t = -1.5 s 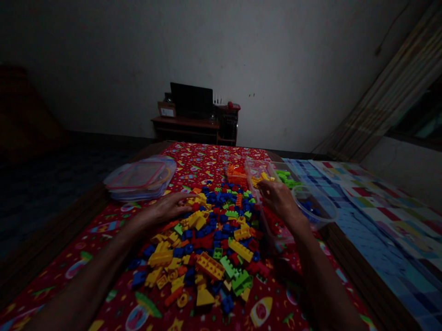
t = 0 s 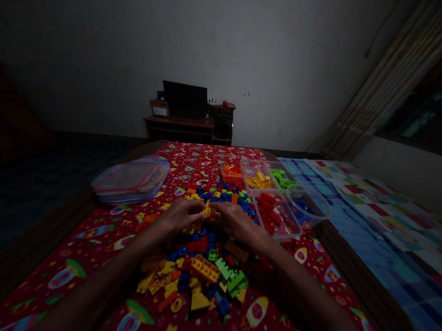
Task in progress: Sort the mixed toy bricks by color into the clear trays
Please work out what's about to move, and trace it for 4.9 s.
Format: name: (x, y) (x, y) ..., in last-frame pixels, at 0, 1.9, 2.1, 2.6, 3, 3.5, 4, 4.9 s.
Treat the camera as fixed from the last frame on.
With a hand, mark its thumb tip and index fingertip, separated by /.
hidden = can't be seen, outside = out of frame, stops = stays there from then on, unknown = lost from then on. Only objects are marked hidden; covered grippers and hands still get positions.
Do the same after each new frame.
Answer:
blue brick: hidden hidden hidden (212, 212) (215, 211) (299, 179) hidden hidden
yellow brick: hidden hidden hidden hidden hidden (192, 227) (196, 218) (253, 181)
left hand: (206, 215)/(205, 212) (196, 220)/(201, 214) (198, 217)/(199, 214) (210, 209)/(207, 191) (211, 212)/(210, 194) (197, 208)/(201, 199) (192, 222)/(200, 211) (183, 195)/(184, 193)
right hand: (218, 221)/(210, 209) (224, 220)/(221, 219) (221, 223)/(222, 225) (218, 216)/(208, 211) (221, 214)/(208, 209) (297, 182)/(292, 179) (294, 181)/(289, 177) (255, 178)/(256, 180)

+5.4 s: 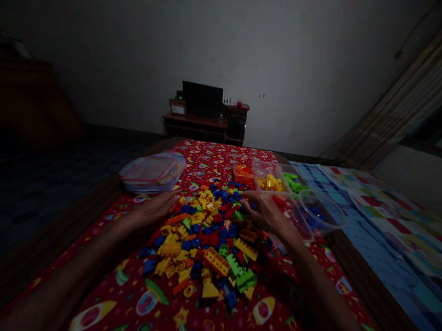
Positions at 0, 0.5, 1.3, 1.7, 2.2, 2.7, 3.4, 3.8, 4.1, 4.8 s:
pile of mixed toy bricks: (207, 239) (215, 243) (222, 242) (218, 236) (222, 238) (217, 238) stops
long orange bricks: hidden hidden hidden hidden hidden (225, 207) (225, 207) (225, 207) (211, 187) (207, 199)
right hand: (243, 202)/(238, 198) (231, 219)/(224, 213) (245, 201)/(239, 200) (245, 201)/(238, 203) (250, 199)/(242, 198) (246, 218)/(236, 204) (248, 200)/(238, 193) (278, 187)/(271, 184) (279, 193)/(276, 193) (247, 206)/(241, 204)

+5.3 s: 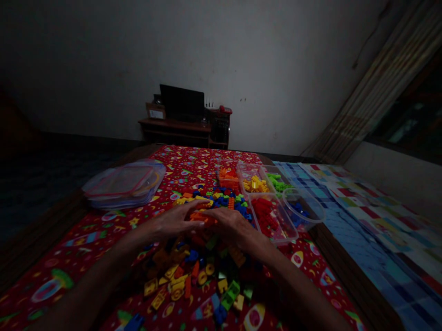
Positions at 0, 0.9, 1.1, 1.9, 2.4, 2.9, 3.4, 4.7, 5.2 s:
long orange bricks: (200, 217) (225, 170) hidden hidden hidden hidden hidden hidden hidden
long yellow brick: (204, 200) (204, 200) (215, 195) (248, 181) hidden hidden hidden hidden hidden
orange brick: hidden hidden hidden (190, 212) (190, 213) (203, 205) (191, 209) hidden hidden
left hand: (206, 223)/(212, 204) (184, 196)/(187, 194) (186, 201)/(190, 197) (188, 214)/(191, 216) (190, 211)/(192, 210) (204, 206)/(204, 204) (192, 210)/(197, 199) (188, 193)/(188, 192) unknown
right hand: (211, 230)/(201, 218) (224, 170)/(222, 169) (204, 197)/(208, 198) (249, 180)/(251, 185) (228, 198)/(230, 201) (216, 220)/(217, 218) (222, 215)/(221, 216) (218, 217)/(215, 210) (235, 196)/(231, 185)

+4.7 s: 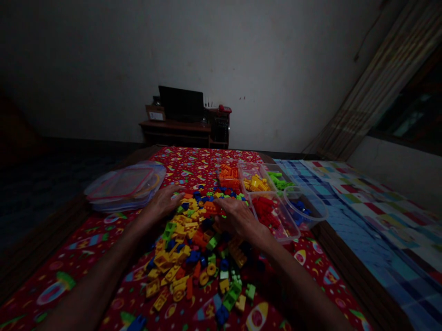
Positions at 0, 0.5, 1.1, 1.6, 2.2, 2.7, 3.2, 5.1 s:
small orange brick: hidden hidden (191, 197) (206, 194) hidden hidden hidden hidden
right hand: (218, 217)/(215, 210) (235, 196)/(231, 185) (234, 181)/(231, 177) (218, 201)/(212, 189) (222, 200)/(219, 194) (222, 200)/(218, 195) (223, 198)/(219, 195) (192, 200)/(193, 201)

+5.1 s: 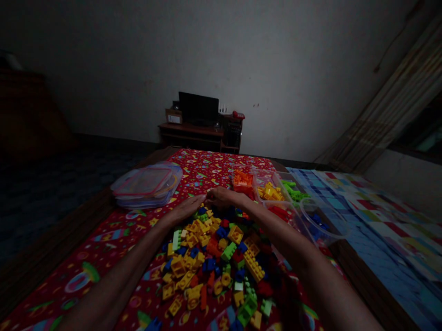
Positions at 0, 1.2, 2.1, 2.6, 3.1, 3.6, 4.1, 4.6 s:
yellow brick: hidden (217, 218) (233, 216) (271, 182) hidden hidden hidden hidden
yellow brick: hidden hidden hidden hidden (214, 221) (212, 224) (218, 216) (269, 182)
left hand: (208, 197)/(210, 199) (215, 224)/(219, 218) (231, 216)/(224, 224) (209, 211)/(209, 209) (211, 223)/(214, 219) (207, 224)/(210, 221) (223, 218)/(225, 202) (222, 218)/(224, 211)
right hand: (207, 203)/(208, 204) (238, 224)/(232, 215) (230, 223)/(224, 211) (271, 182)/(270, 178) (226, 230)/(226, 222) (231, 222)/(228, 215) (223, 228)/(221, 215) (266, 180)/(268, 179)

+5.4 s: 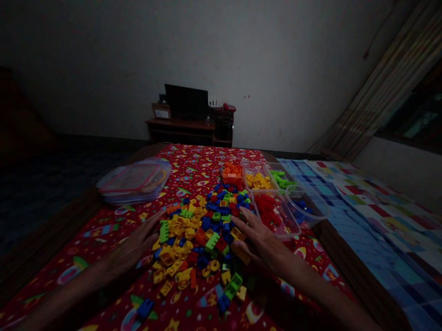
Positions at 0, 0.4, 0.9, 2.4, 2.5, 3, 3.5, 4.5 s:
pile of mixed toy bricks: (204, 243) (208, 238) (213, 243) (206, 238) stops
red brick: hidden hidden hidden (217, 206) (216, 205) (219, 207) (218, 204) (269, 190)
left hand: (158, 233)/(165, 210) (188, 290)/(189, 245) (210, 214)/(215, 197) (204, 197)/(207, 194) (204, 202)/(207, 197) (198, 205)/(203, 206) (218, 208)/(222, 203) (195, 205)/(196, 197)
right hand: (239, 249)/(230, 222) (232, 281)/(233, 241) (232, 217)/(227, 197) (226, 201)/(218, 194) (219, 207)/(214, 200) (222, 204)/(222, 205) (216, 208)/(216, 200) (268, 194)/(266, 189)

